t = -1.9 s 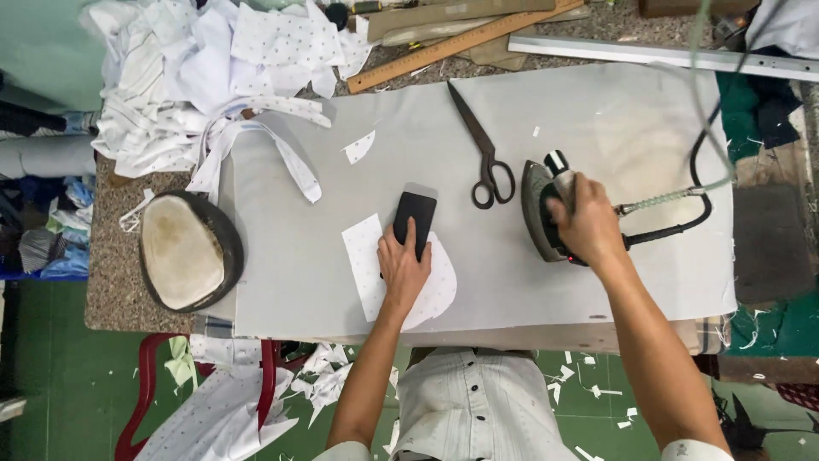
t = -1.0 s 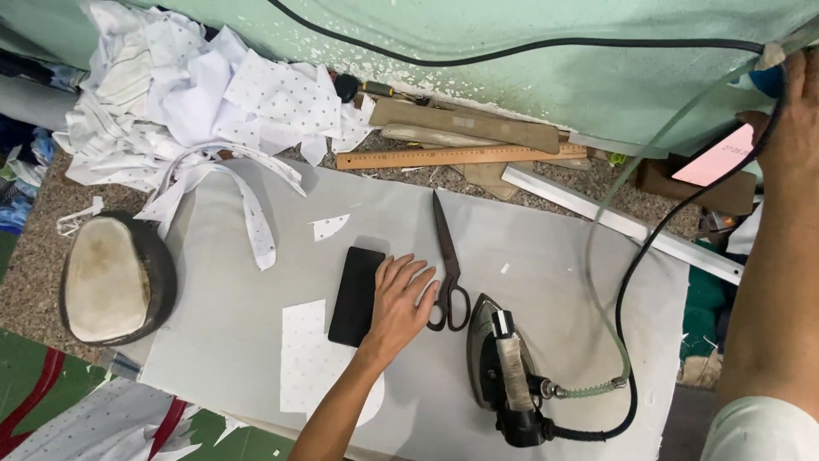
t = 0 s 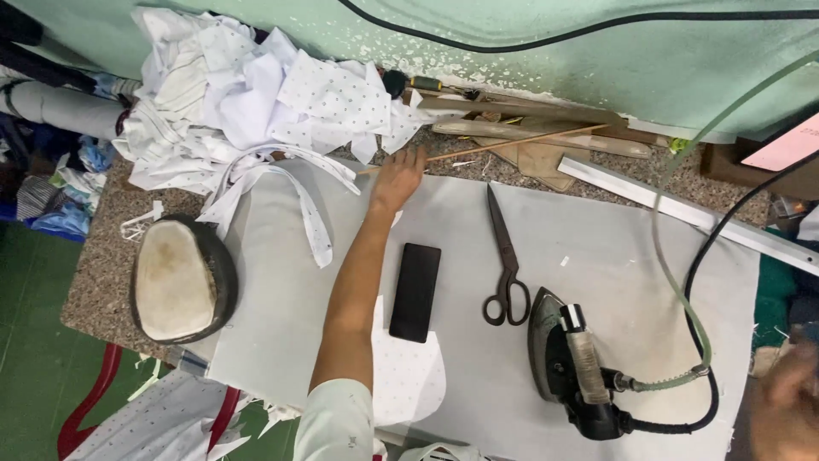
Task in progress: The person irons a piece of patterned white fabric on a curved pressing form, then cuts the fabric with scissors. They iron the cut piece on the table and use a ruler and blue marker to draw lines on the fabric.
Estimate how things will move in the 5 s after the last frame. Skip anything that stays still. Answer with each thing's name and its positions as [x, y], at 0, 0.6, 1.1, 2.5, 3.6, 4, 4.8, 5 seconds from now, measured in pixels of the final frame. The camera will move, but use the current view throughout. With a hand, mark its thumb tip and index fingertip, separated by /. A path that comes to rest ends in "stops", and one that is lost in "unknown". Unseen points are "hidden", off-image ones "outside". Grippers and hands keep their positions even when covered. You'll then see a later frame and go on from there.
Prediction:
wooden ruler: [484, 149] [263, 270] [241, 288] [246, 298] [246, 298] [244, 278] [242, 418] [253, 423]
blue tailor's chalk: hidden [401, 338] [424, 301] [436, 299] [436, 299] [442, 289] [419, 381] [401, 382]
cut piece of patterned white fabric: [399, 368] [399, 368] [399, 368] [354, 314] [369, 348] stops
black rectangular block: [415, 292] [396, 300] [380, 249] stops
left hand: [411, 166]/[418, 152] [270, 377]/[262, 366] [257, 362]/[244, 351] [293, 377]/[304, 373] [357, 406]/[307, 362] [283, 376]/[247, 363] [272, 435]/[259, 413] [260, 410]/[274, 390]

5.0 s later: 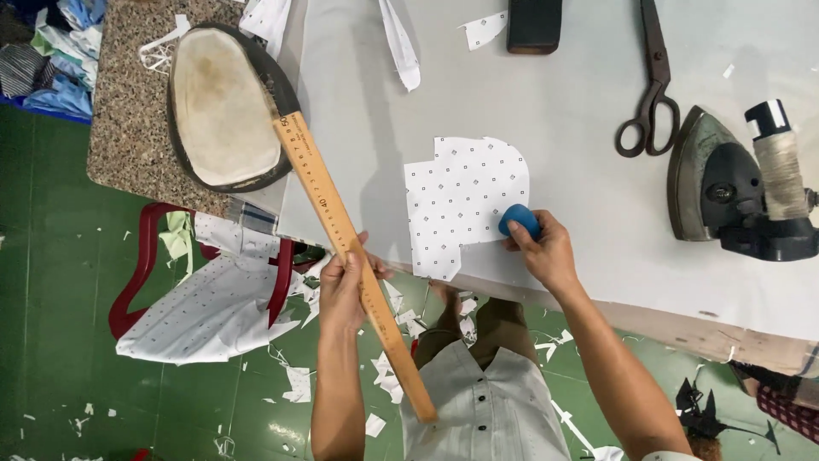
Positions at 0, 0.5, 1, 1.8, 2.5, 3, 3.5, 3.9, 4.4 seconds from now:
wooden ruler: [354, 262] [373, 305] [242, 279] [436, 205] stops
blue tailor's chalk: [518, 222] [474, 276] [522, 258] [533, 249] [497, 189] [473, 156] [465, 150] [460, 140] [456, 132]
left hand: [355, 253]/[364, 236] [381, 298]/[372, 285] [285, 327]/[274, 292] [437, 229]/[435, 226] [440, 210]/[440, 216] [439, 212]/[439, 220] stops
right hand: [512, 226]/[517, 223] [466, 273]/[465, 277] [516, 258]/[516, 260] [526, 251]/[526, 253] [493, 205]/[504, 177] [474, 173]/[479, 144] [468, 164]/[472, 133] [463, 154]/[468, 124] [460, 146]/[464, 118]

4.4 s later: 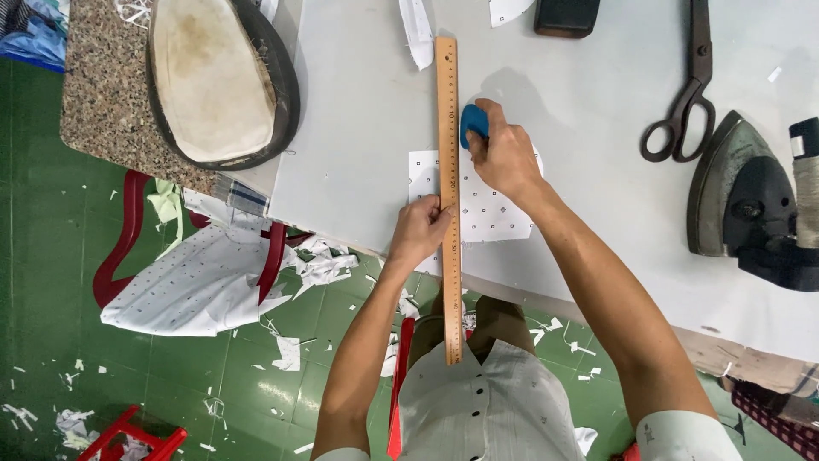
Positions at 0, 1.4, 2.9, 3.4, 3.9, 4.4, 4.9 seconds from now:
wooden ruler: [449, 201] [411, 193] [366, 228] [360, 225] [276, 149] [359, 166] [365, 155]
blue tailor's chalk: [473, 125] [566, 238] [531, 235] [566, 245] [583, 184] [585, 199] [567, 190]
left hand: [448, 210]/[445, 219] [387, 239]/[386, 216] [393, 238]/[401, 224] [385, 240]/[387, 210] [290, 153]/[276, 157] [388, 175]/[393, 156] [389, 167]/[403, 149]
right hand: [476, 140]/[482, 108] [552, 238]/[560, 243] [529, 245]/[542, 224] [562, 252]/[579, 233] [577, 195]/[598, 170] [578, 209]/[604, 188] [560, 200]/[588, 179]

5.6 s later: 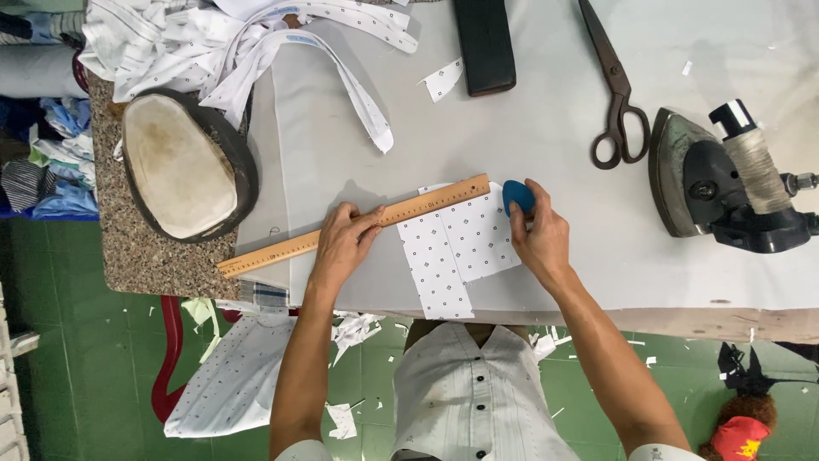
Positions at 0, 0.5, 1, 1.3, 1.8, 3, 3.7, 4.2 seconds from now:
wooden ruler: [354, 225] [352, 226] [352, 224] [339, 199] [472, 234] [489, 238] stops
blue tailor's chalk: [517, 197] [503, 187] [517, 195] [549, 192] [551, 219] [529, 207] [502, 178] [499, 188]
left hand: [379, 229]/[383, 213] [377, 228]/[383, 217] [374, 227]/[380, 210] [340, 218]/[341, 214] [473, 230]/[471, 239] [486, 230]/[485, 242] stops
right hand: [518, 209]/[528, 184] [505, 197]/[511, 171] [521, 204]/[525, 178] [549, 203]/[557, 177] [550, 231]/[557, 204] [529, 216]/[534, 198] [506, 189]/[504, 164] [502, 201]/[502, 176]

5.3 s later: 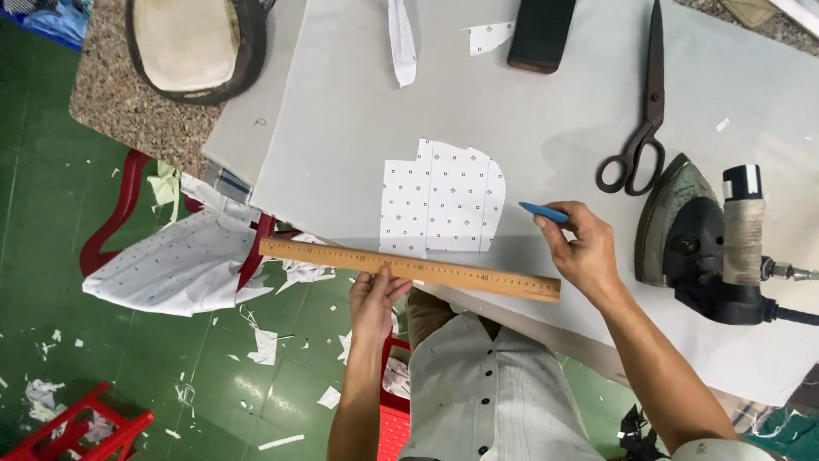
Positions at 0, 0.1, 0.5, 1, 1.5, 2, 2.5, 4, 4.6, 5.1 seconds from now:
wooden ruler: [409, 268] [410, 261] [398, 253] [393, 252] [391, 252] [374, 254] [112, 264] [392, 343] stops
blue tailor's chalk: [544, 213] [532, 217] [499, 242] [489, 242] [483, 242] [417, 218] [528, 191] [430, 223] [423, 226] [463, 217]
left hand: [384, 272]/[385, 273] [390, 263]/[391, 265] [389, 253]/[391, 259] [389, 255]/[391, 259] [391, 254]/[392, 259] [380, 257]/[377, 258] [177, 271]/[182, 267] [410, 319]/[397, 303] [413, 319]/[400, 306] [406, 319]/[392, 306]
right hand: [543, 222]/[550, 213] [534, 220]/[537, 212] [503, 246]/[503, 240] [495, 244]/[496, 241] [487, 246]/[490, 244] [425, 225]/[426, 219] [524, 197]/[527, 195] [433, 228]/[437, 222] [428, 230]/[433, 225] [466, 223]/[467, 216]

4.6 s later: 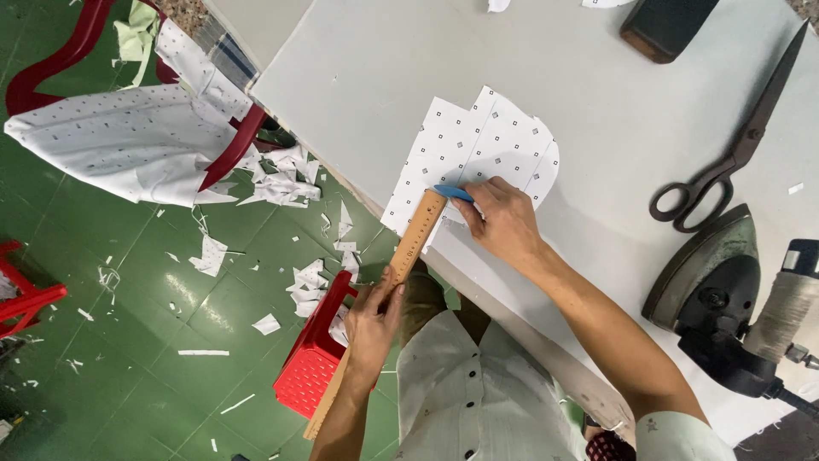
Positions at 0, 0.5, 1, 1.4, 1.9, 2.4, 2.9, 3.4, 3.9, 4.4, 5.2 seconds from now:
wooden ruler: [377, 309] [374, 308] [360, 173] [346, 134] [371, 296] [374, 307] [382, 312] [381, 313] [366, 260] [386, 261] [389, 255]
blue tailor's chalk: [453, 192] [504, 198] [553, 195] [568, 192] [534, 204] [492, 209] [482, 205] [487, 217] [536, 188] [503, 147] [500, 136]
cut piece of patterned white fabric: [472, 161] [472, 161] [472, 161] [456, 152] [447, 148] stops
left hand: [403, 288]/[394, 269] [396, 285]/[385, 267] [422, 166]/[358, 116] [417, 141]/[350, 64] [401, 277]/[400, 254] [405, 286]/[404, 264] [412, 290]/[408, 268] [413, 290]/[408, 269] [373, 270]/[361, 238] [405, 249]/[400, 223] [410, 243]/[407, 218]
right hand: [457, 199]/[464, 195] [504, 206]/[508, 199] [550, 204]/[558, 199] [565, 201]/[573, 197] [532, 214]/[540, 207] [492, 218]/[501, 213] [482, 213]/[490, 207] [495, 226]/[497, 222] [532, 197]/[539, 192] [505, 156]/[512, 149] [502, 143]/[510, 135]

